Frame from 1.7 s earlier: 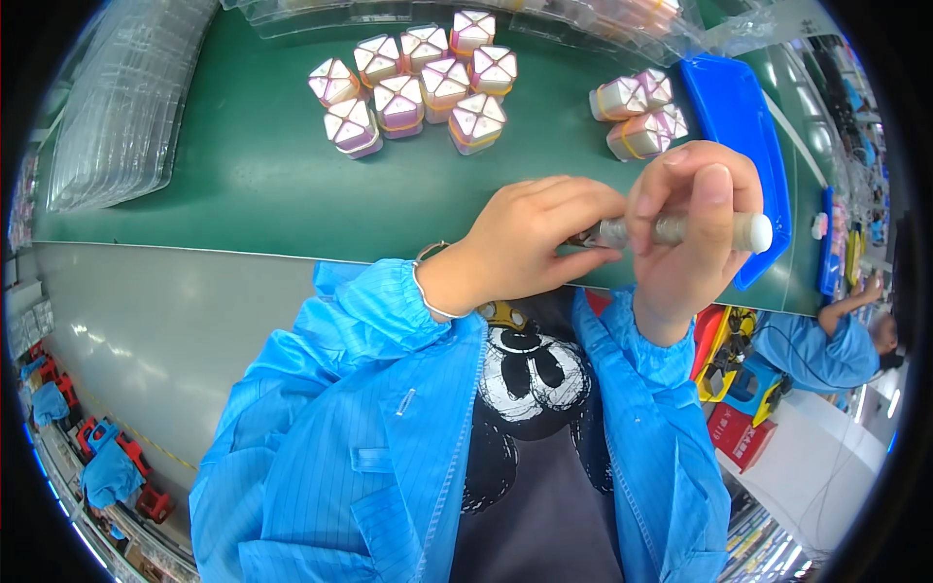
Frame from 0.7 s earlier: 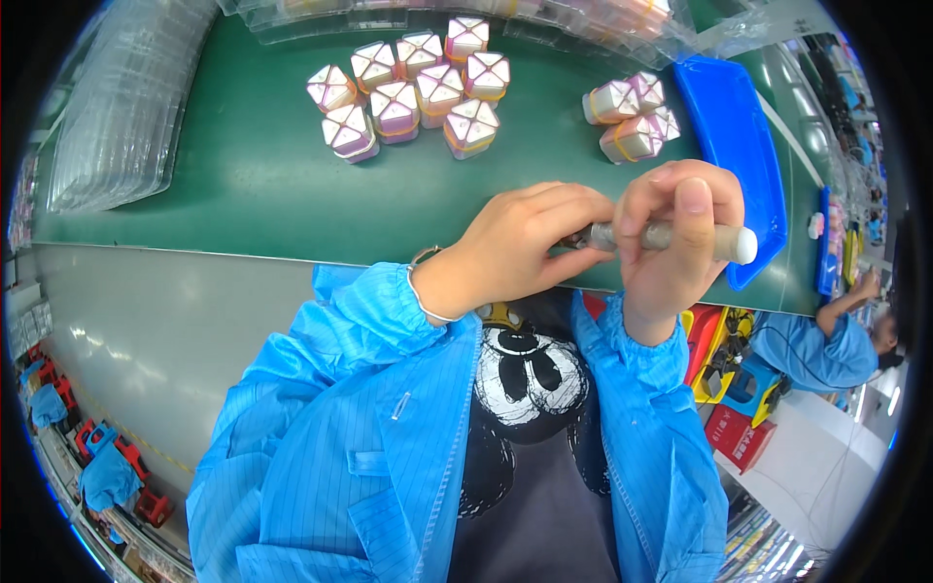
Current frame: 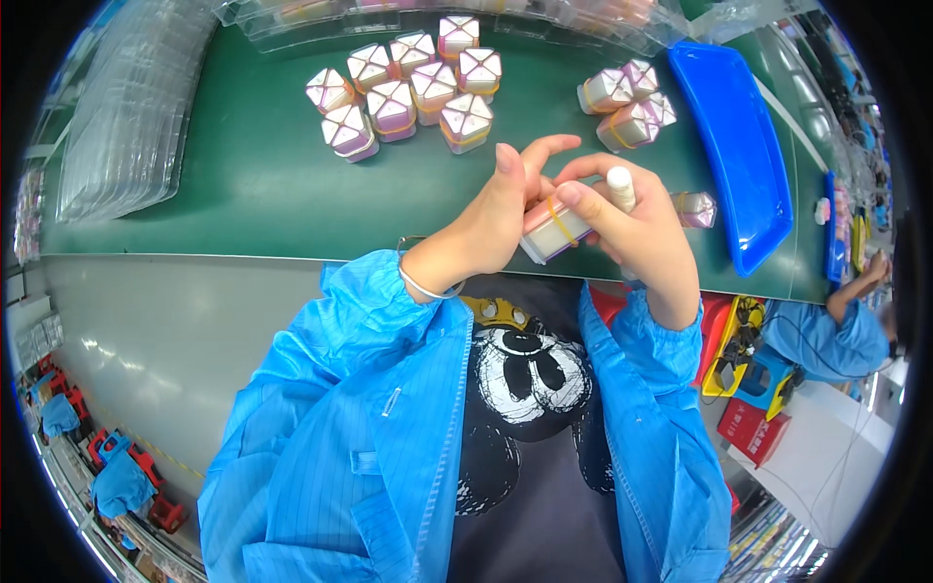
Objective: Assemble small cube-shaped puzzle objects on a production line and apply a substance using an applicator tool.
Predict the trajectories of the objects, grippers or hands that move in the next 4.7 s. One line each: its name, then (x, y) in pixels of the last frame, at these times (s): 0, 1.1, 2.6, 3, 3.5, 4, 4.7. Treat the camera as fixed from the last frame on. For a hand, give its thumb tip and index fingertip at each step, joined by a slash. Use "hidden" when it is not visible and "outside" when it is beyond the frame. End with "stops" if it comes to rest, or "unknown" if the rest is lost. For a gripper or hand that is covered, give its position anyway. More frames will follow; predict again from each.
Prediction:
gray applicator tool with white cap: (624, 211) (755, 236) (661, 209) (714, 208) (626, 204) (690, 246) (733, 265)
rubber-banded puzzle piece bundle: (558, 224) (680, 197) stops
rubber-banded puzzle piece bundle: (627, 127) (629, 163) (564, 218) (582, 211) (563, 223) (645, 203) (644, 195)
rubber-banded puzzle piece bundle: (657, 111) (657, 111) (657, 111) (657, 111) (657, 111) (657, 111) (645, 156)
left hand: (485, 138)/(576, 147) (620, 185)/(629, 140) (600, 239)/(603, 189) (596, 238)/(603, 177) (493, 152)/(572, 144) (609, 158)/(612, 118) (619, 175)/(639, 135)
right hand: (569, 192)/(566, 186) (822, 208)/(811, 164) (674, 155)/(644, 133) (789, 165)/(763, 121) (574, 185)/(573, 179) (658, 238)/(649, 206) (745, 220)/(737, 194)

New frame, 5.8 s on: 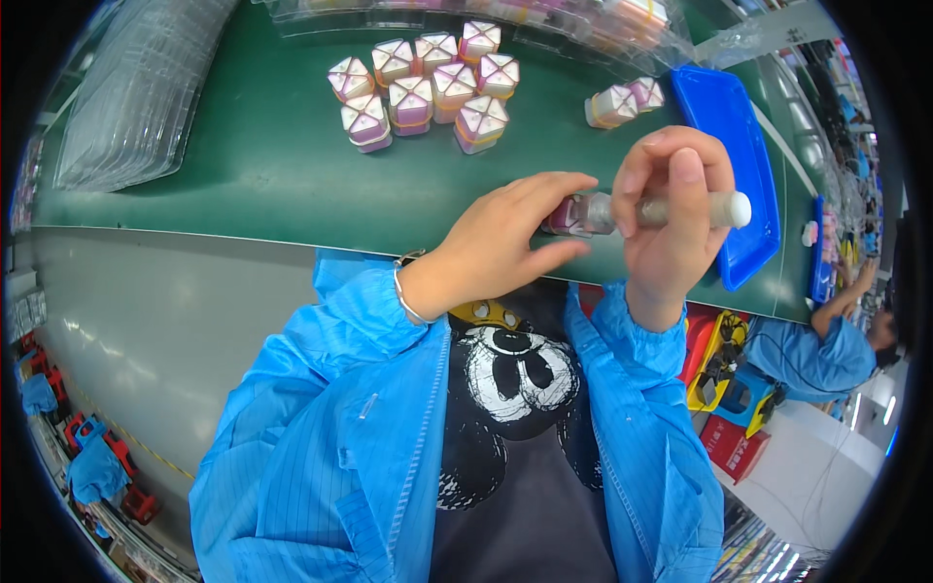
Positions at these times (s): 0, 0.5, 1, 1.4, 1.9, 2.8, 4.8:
gray applicator tool with white cap: (659, 211) (657, 208) (653, 208) (656, 208) (726, 235) (706, 236) (656, 200)
rubber-banded puzzle piece bundle: (566, 216) (565, 217) (563, 217) (564, 218) (574, 215) (643, 175) (640, 153)
rubber-banded puzzle piece bundle: (611, 106) (611, 106) (611, 106) (611, 106) (611, 106) (611, 106) (563, 213)
left hand: (577, 243)/(587, 186) (577, 248)/(587, 190) (585, 244)/(591, 194) (580, 243)/(586, 198) (578, 246)/(580, 185) (587, 159)/(586, 112) (572, 246)/(576, 194)
right hand: (685, 156)/(650, 141) (680, 153)/(644, 139) (663, 152)/(632, 143) (668, 153)/(640, 149) (800, 207)/(773, 185) (658, 206)/(669, 179) (669, 139)/(644, 122)

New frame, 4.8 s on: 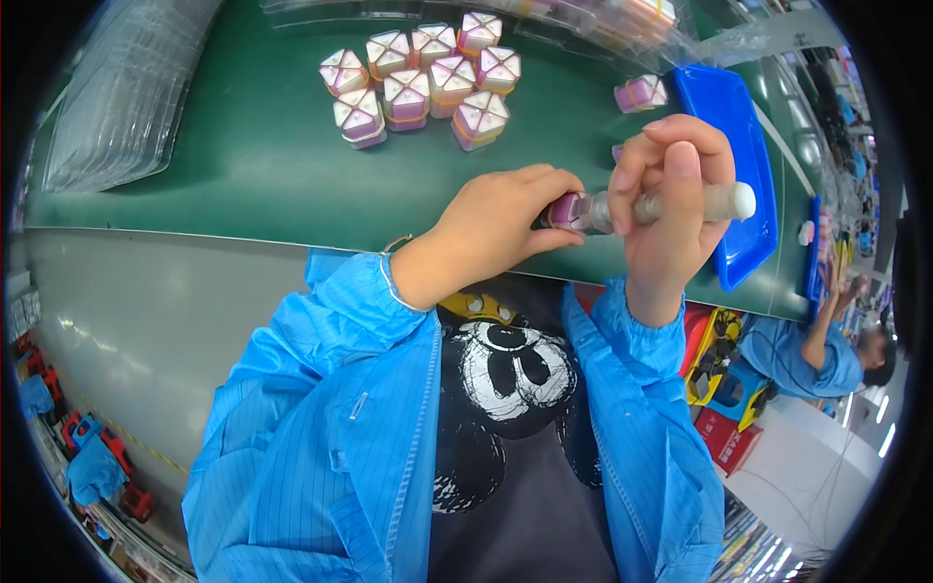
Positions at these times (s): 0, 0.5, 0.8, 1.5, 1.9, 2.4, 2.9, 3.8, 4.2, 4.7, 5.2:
gray applicator tool with white cap: (663, 207) (661, 201) (664, 203) (746, 241) (622, 193) (688, 255) (673, 234) (712, 254) (649, 210) (644, 210) (642, 205)
rubber-banded puzzle piece bundle: (563, 211) (564, 213) (566, 216) (579, 210) (559, 216) (630, 205) (630, 178) (606, 165) stops
rubber-banded puzzle piece bundle: (640, 95) (640, 95) (640, 95) (640, 95) (640, 95) (640, 95) (652, 97) (552, 206) (548, 208) stops
left hand: (571, 245)/(576, 192) (575, 245)/(580, 196) (587, 244)/(593, 201) (598, 245)/(599, 183) (495, 125)/(587, 160) (549, 135)/(570, 125) (640, 127)/(651, 80) (550, 232)/(563, 174) (555, 235)/(564, 184) (573, 239)/(578, 190) (576, 237)/(574, 192)
right hand: (680, 145)/(654, 126) (672, 143)/(647, 127) (669, 153)/(649, 142) (805, 206)/(790, 186) (582, 176)/(567, 183) (643, 240)/(647, 205) (654, 213)/(651, 176) (785, 244)/(775, 180) (668, 165)/(630, 112) (640, 168)/(610, 146) (638, 158)/(607, 146)

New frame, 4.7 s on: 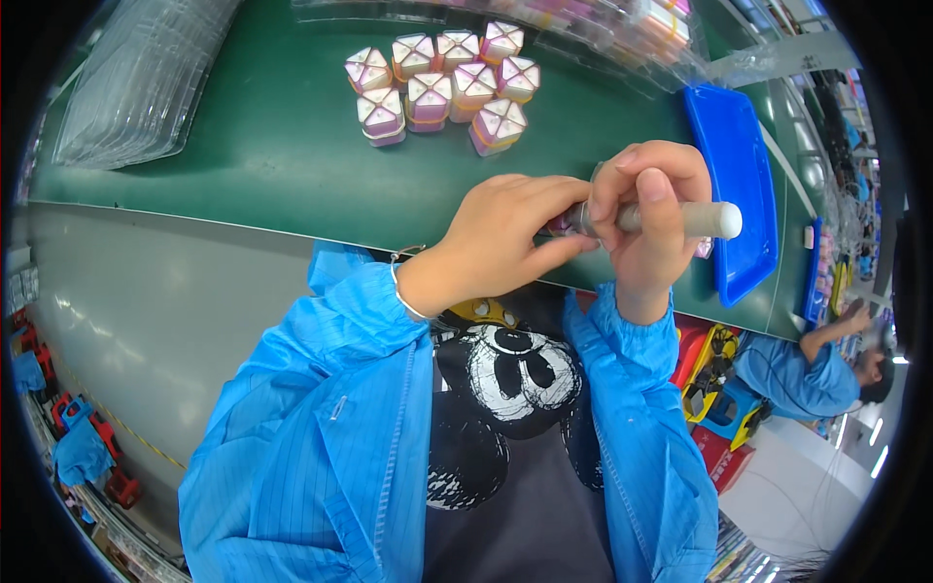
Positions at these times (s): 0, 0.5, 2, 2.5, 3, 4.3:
gray applicator tool with white cap: (652, 219) (650, 214) (669, 269) (637, 238) (697, 201) (632, 194)
rubber-banded puzzle piece bundle: (560, 223) (556, 220) (611, 215) (611, 190) (607, 183) hidden
rubber-banded puzzle piece bundle: (497, 127) (497, 127) (497, 127) (519, 136) (548, 192) (539, 208)
left hand: (581, 248)/(588, 200) (583, 246)/(583, 202) (469, 180)/(464, 142) (512, 163)/(498, 112) (543, 222)/(553, 172) (567, 232)/(569, 189)
right hand: (650, 178)/(622, 157) (648, 170)/(619, 157) (631, 255)/(631, 233) (624, 226)/(623, 191) (664, 167)/(661, 149) (623, 145)/(595, 156)

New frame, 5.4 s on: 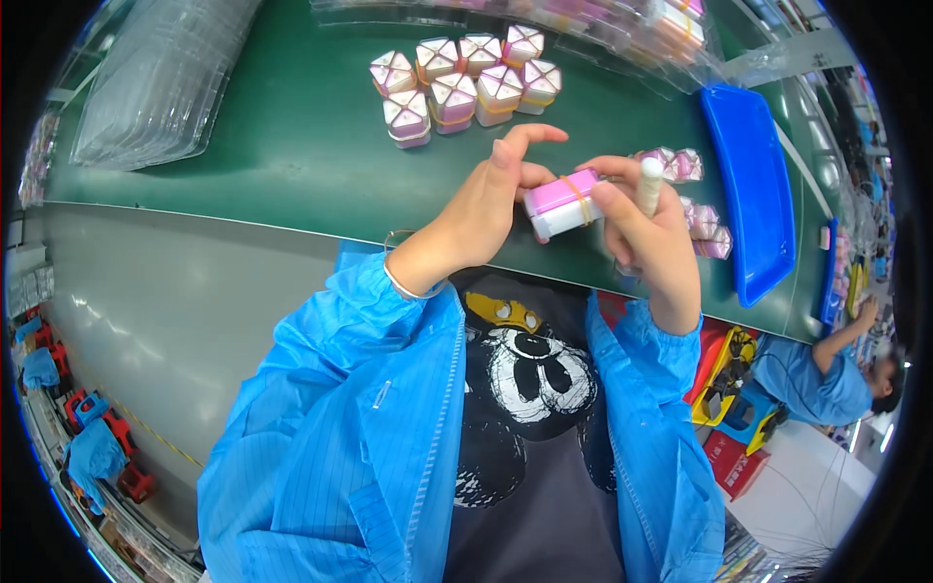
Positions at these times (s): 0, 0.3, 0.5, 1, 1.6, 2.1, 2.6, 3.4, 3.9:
gray applicator tool with white cap: (646, 197) (671, 228) (677, 232) (665, 208) (659, 221) (647, 215) (653, 212) (616, 190) (682, 250)
rubber-banded puzzle piece bundle: (563, 204) (588, 188) (604, 186) (597, 145) stops
rubber-banded puzzle piece bundle: (407, 117) (407, 117) (407, 117) (431, 149) (551, 221) (551, 226) (551, 225) (545, 227) (618, 199)
left hand: (490, 137)/(561, 144) (500, 153)/(518, 133) (426, 158)/(406, 130) (454, 171)/(428, 121) (573, 248)/(582, 201) (583, 246)/(592, 197) (581, 244)/(588, 196) (468, 148)/(560, 152) (448, 129)/(426, 81)
right hand: (594, 185)/(583, 173) (613, 223)/(617, 178) (625, 229)/(627, 193) (636, 181)/(631, 145) (696, 187)/(668, 130) (637, 172)/(605, 154) (657, 166)/(628, 150) (567, 196)/(559, 187) (636, 236)/(628, 210)

